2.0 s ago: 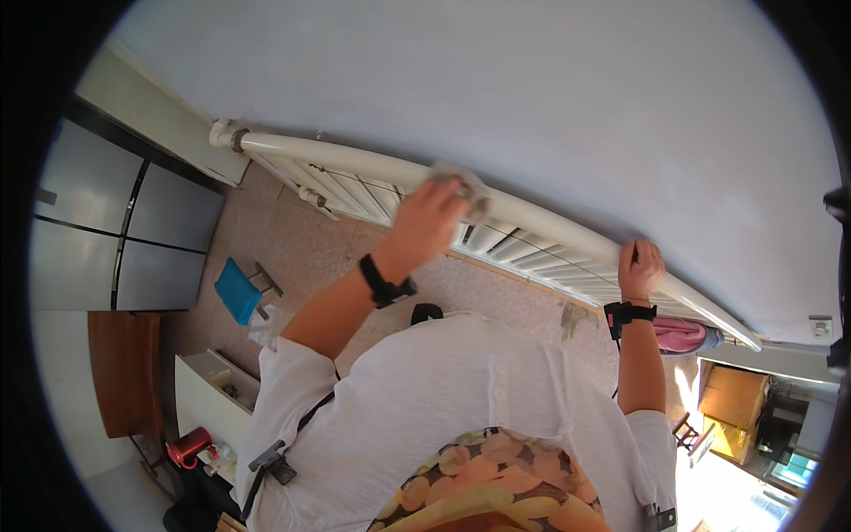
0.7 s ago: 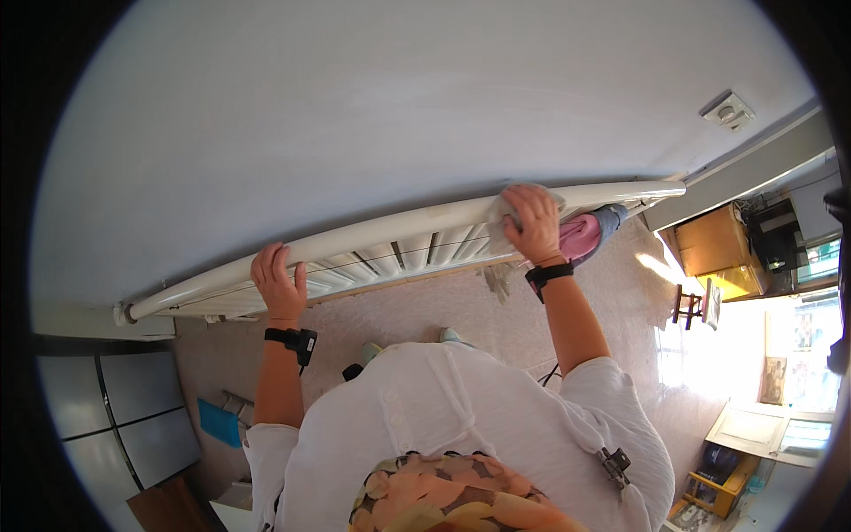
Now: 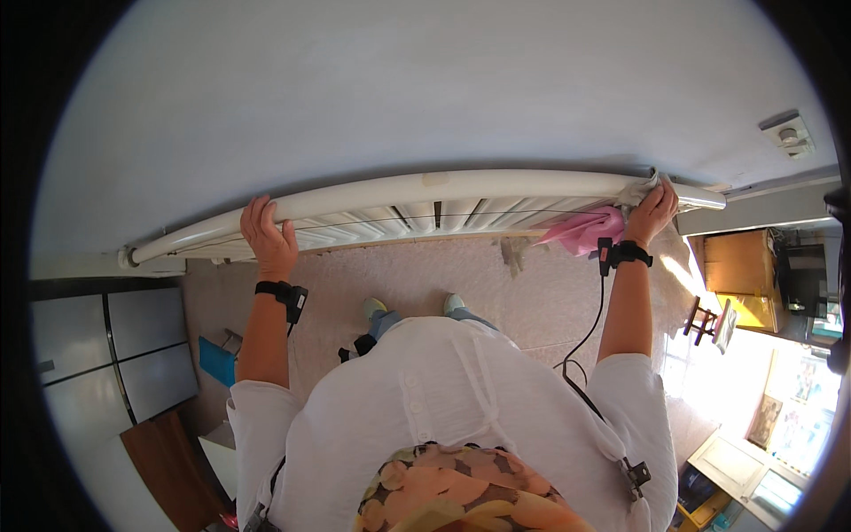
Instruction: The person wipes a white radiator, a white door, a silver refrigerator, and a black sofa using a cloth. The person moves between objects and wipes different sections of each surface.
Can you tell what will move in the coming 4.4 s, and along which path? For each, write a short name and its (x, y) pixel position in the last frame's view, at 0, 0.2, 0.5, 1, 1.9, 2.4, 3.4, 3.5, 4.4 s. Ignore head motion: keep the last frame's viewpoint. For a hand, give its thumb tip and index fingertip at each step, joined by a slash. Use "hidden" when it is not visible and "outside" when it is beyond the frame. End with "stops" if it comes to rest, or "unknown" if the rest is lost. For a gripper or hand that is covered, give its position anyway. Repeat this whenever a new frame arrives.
gray cleaning cloth: (648, 192) (600, 191) (494, 189) (617, 189) (384, 194) (293, 208) (195, 217) (188, 216) (161, 232)
left hand: (288, 217)/(273, 202) (289, 216)/(274, 201) (287, 217)/(272, 200) (291, 216)/(275, 203) (305, 217)/(286, 199) (217, 249)/(195, 230) (235, 345)/(227, 334) (234, 349)/(228, 339) (205, 336)/(202, 328)
right hand: (657, 186)/(658, 178) (601, 183)/(602, 174) (461, 192)/(463, 173) (624, 187)/(629, 173) (339, 210)/(324, 198) (264, 222)/(249, 215) (184, 234)/(176, 233) (177, 236)/(171, 235) (165, 252)/(154, 252)

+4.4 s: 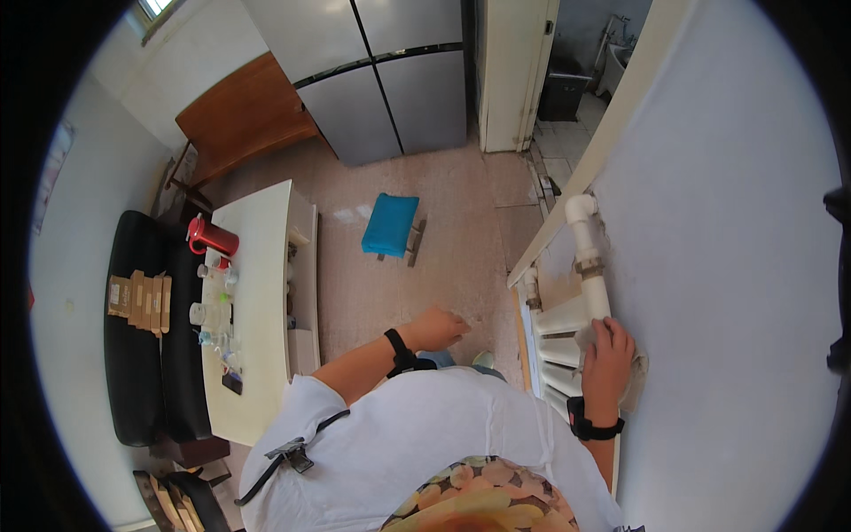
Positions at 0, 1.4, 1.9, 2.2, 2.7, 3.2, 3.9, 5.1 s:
gray cleaning cloth: (625, 362) (602, 365) (599, 361) (599, 362) (511, 314) (539, 181) (608, 149) (771, 153)
left hand: (457, 339)/(466, 330) (420, 210)/(425, 210) (473, 178)/(479, 180) (490, 173)/(491, 175) (506, 132)/(514, 136) (501, 94)/(507, 97) (584, 105)/(586, 109) (761, 152)/(770, 151)
right hand: (593, 347)/(596, 324) (610, 333)/(623, 331) (607, 340)/(619, 343) (611, 347)/(622, 353) (535, 321)/(534, 323) (559, 187)/(552, 188) (623, 152)/(622, 159) (741, 75)/(752, 64)

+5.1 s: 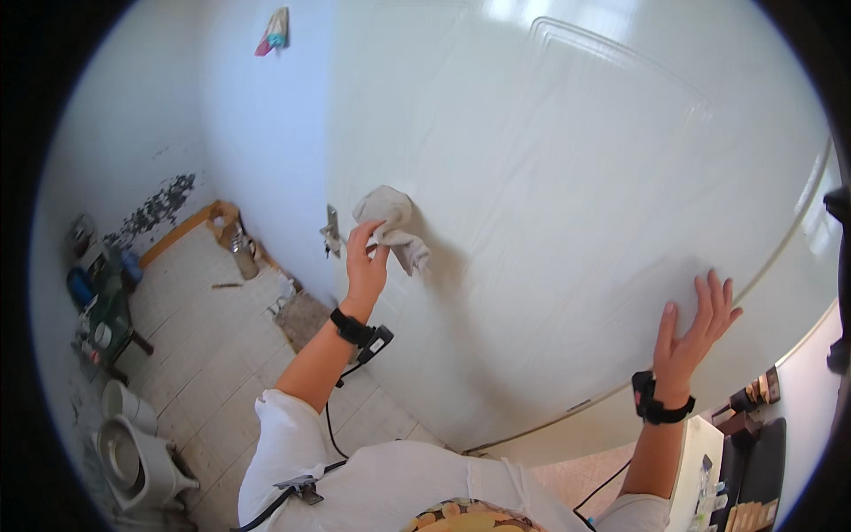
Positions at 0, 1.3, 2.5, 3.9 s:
gray cleaning cloth: (391, 223) (403, 73) (377, 239) (391, 265)
left hand: (389, 248)/(386, 225) (445, 87)/(420, 55) (391, 229)/(365, 215) (416, 266)/(393, 247)
right hand: (673, 308)/(695, 281) (679, 276)/(721, 246) stops

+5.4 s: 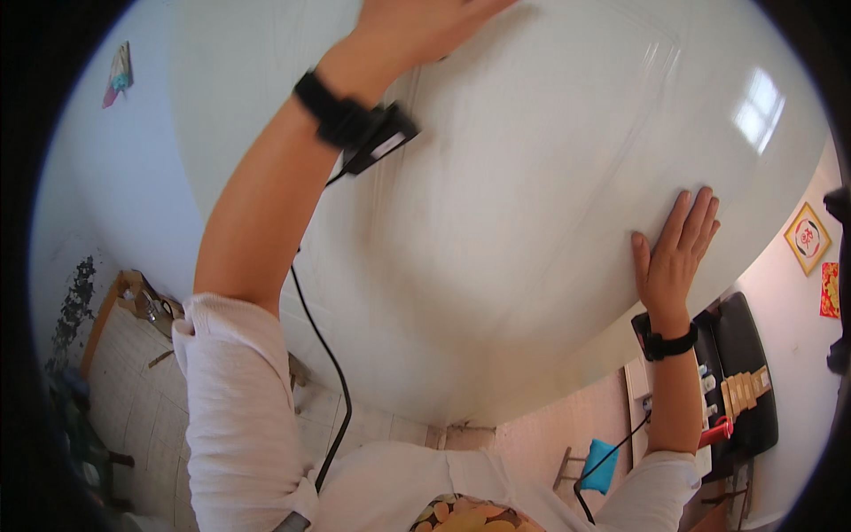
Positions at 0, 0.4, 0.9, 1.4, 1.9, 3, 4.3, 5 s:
gray cleaning cloth: hidden (573, 252) (396, 298) (527, 192) (551, 357) (407, 322) (333, 297) (333, 297)
left hand: outside (516, 306)/(527, 270) (371, 305)/(386, 297) (556, 172)/(578, 114) (510, 356)/(523, 352) (407, 344)/(407, 321) (361, 293)/(320, 274) (356, 291)/(317, 271)
right hand: (636, 227)/(686, 189) (634, 231)/(682, 191) (632, 229)/(681, 192) (630, 226)/(677, 191) (645, 231)/(680, 188) (625, 236)/(672, 192) (588, 453)/(595, 431) (646, 479)/(632, 459)

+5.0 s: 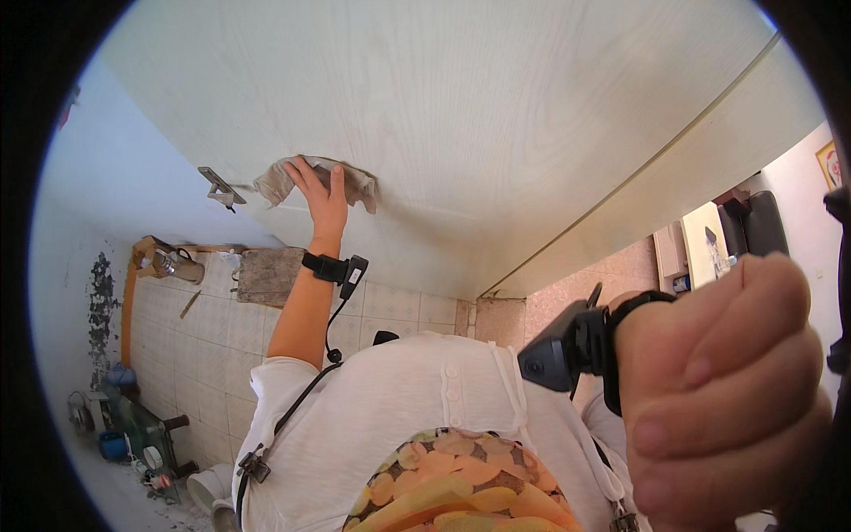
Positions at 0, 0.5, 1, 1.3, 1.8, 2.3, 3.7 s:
gray cleaning cloth: (316, 180) (359, 176) (404, 173) (528, 157) (180, 24) (159, 52) (589, 75)
right hand: (711, 503)/(698, 442) (738, 505)/(736, 384) (574, 503)/(569, 404) (592, 207)/(594, 144) (642, 80)/(689, 43) (634, 81)/(686, 44) (568, 94)/(578, 43)

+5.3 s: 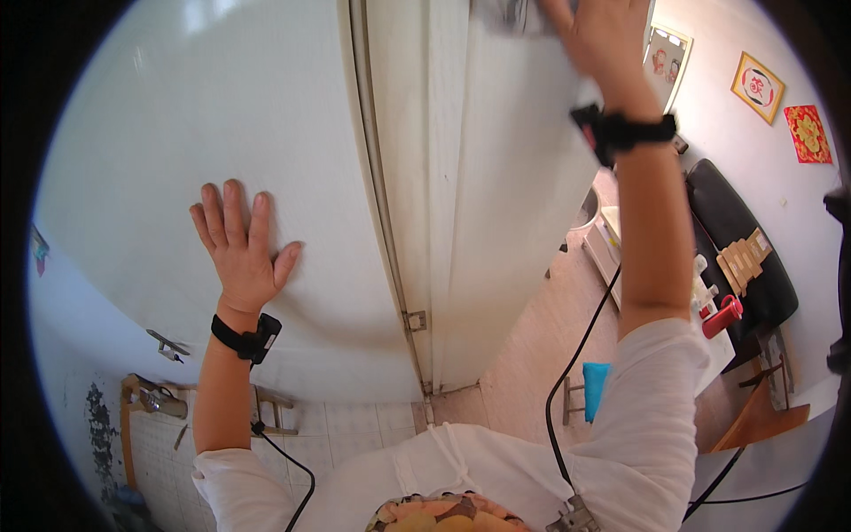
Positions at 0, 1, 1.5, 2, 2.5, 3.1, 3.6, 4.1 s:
gray cleaning cloth: (516, 13) (542, 76) (481, 312) (519, 169) (519, 149) (481, 322) (483, 244) hidden
right hand: outside (513, 58)/(582, 16) (458, 318)/(494, 296) (484, 177)/(556, 127) (499, 120)/(567, 80) (465, 312)/(499, 308) (479, 241)/(540, 230) (508, 51)/(553, 5)

